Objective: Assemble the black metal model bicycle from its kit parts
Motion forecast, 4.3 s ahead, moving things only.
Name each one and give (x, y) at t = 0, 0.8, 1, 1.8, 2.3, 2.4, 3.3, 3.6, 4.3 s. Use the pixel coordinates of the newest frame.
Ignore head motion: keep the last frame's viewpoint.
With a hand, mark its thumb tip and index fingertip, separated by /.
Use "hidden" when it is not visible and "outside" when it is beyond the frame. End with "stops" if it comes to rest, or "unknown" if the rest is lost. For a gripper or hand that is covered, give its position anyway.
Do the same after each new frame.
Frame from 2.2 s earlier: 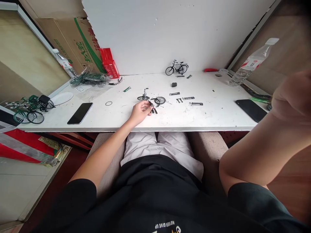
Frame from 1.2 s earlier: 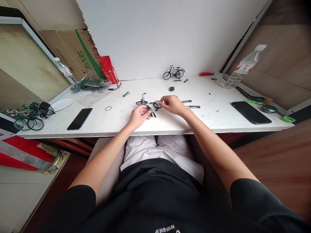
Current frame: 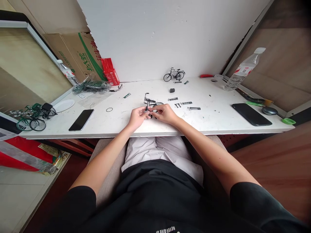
curved black model mudguard: (153, 105) (153, 105) (153, 105) (158, 95) (155, 95) (156, 92) (152, 110) stops
left hand: (152, 111)/(150, 108) (151, 109)/(149, 107) (150, 108)/(148, 107) (149, 107)/(146, 106) (148, 106)/(146, 106) stops
right hand: (151, 113)/(149, 113) (166, 97)/(162, 91) (160, 103)/(158, 101) (159, 99)/(159, 102) (154, 102)/(153, 103) (153, 103)/(153, 104) (154, 115)/(156, 112) (155, 117)/(156, 113) (154, 115)/(154, 113)

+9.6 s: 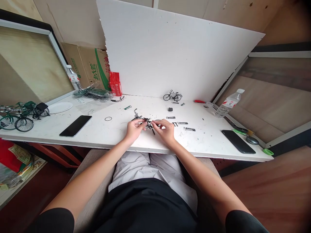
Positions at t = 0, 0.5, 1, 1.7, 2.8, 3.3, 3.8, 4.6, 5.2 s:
right hand: (153, 123)/(151, 123) (152, 123)/(151, 124) (151, 124)/(150, 124) (149, 126)/(148, 125) stops

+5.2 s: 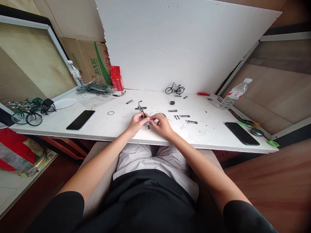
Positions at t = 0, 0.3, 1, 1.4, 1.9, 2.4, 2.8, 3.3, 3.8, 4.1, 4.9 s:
partly assembled black model bicycle: (143, 113) (144, 114) (145, 115) (145, 115) (144, 114) (146, 114) (146, 114) (151, 111) (151, 111) (151, 111) (146, 109)
left hand: (150, 119)/(148, 117) (152, 120)/(149, 117) (152, 120)/(150, 117) (151, 119)/(149, 114) (152, 118)/(149, 114) (152, 119)/(150, 115) (153, 119)/(147, 113) (152, 118)/(150, 115) (150, 116)/(148, 115) (151, 117)/(148, 115) (146, 114)/(142, 112)
right hand: (150, 121)/(149, 121) (150, 121)/(151, 123) (150, 121)/(151, 123) (150, 121)/(152, 124) (149, 121)/(151, 124) (150, 121)/(151, 124) (151, 120)/(152, 122) (151, 119)/(152, 122) (150, 120)/(150, 121) (150, 120)/(150, 121) (156, 120)/(155, 121)

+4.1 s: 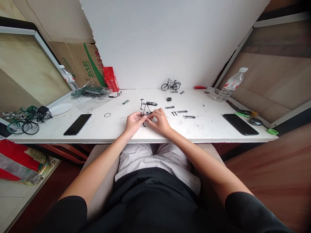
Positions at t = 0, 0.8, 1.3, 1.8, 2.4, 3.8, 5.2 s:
left hand: (148, 116)/(145, 114) (143, 113)/(138, 111) (142, 113)/(138, 111) (144, 114)/(140, 113) (143, 114)/(141, 113) (143, 112)/(140, 109) (143, 112)/(141, 108)
right hand: (147, 118)/(147, 120) (153, 118)/(153, 119) (152, 114)/(148, 113) (149, 116)/(145, 114) (148, 117)/(147, 115) (148, 114)/(148, 115) (147, 114)/(147, 118)

